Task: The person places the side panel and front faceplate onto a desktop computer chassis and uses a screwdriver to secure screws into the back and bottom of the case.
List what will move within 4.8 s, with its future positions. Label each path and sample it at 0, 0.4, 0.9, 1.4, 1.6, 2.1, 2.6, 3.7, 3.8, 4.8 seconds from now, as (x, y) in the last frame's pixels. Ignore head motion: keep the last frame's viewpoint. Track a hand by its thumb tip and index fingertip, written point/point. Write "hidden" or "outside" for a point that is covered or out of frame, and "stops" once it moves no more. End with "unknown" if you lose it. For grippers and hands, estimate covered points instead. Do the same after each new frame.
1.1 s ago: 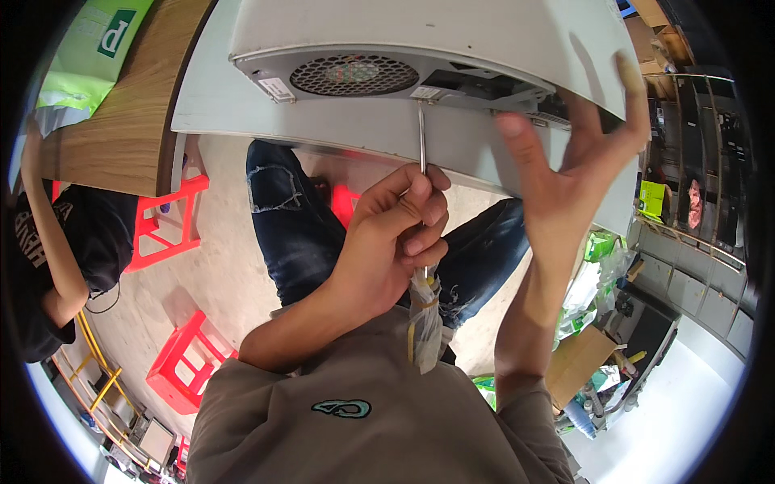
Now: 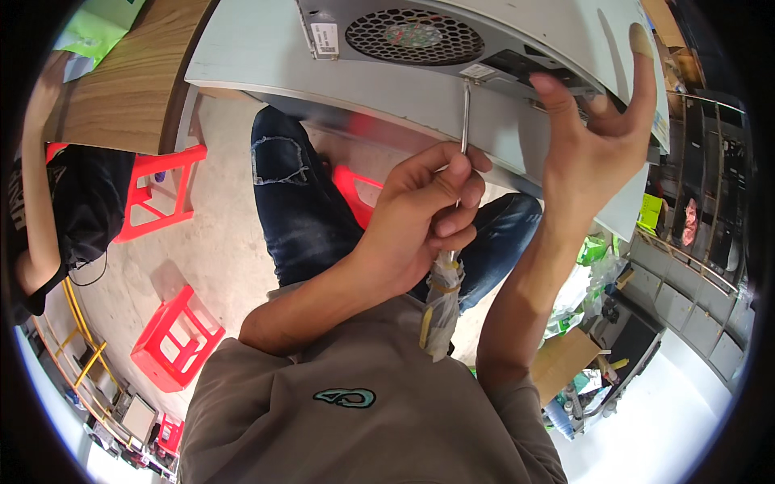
screwdriver with tape-wrapped handle: (455, 227) (454, 230) (452, 232) (455, 219) (454, 213) (458, 208) (458, 203) (452, 229) (450, 229) (430, 259)
left hand: (463, 159)/(481, 169) (462, 161)/(480, 170) (460, 155)/(479, 167) (461, 160)/(476, 175) (454, 158)/(476, 178) (453, 158)/(479, 178) (456, 152)/(485, 171) (463, 182)/(467, 175) (462, 182)/(463, 174) (397, 115)/(411, 117)
right hand: (531, 70)/(624, 34) (536, 75)/(614, 31) (551, 90)/(627, 18) (521, 100)/(600, 38) (517, 91)/(620, 46) (520, 80)/(622, 34) (537, 95)/(601, 54) (480, 290)/(421, 252) (473, 297)/(422, 254) (444, 330)/(453, 287)

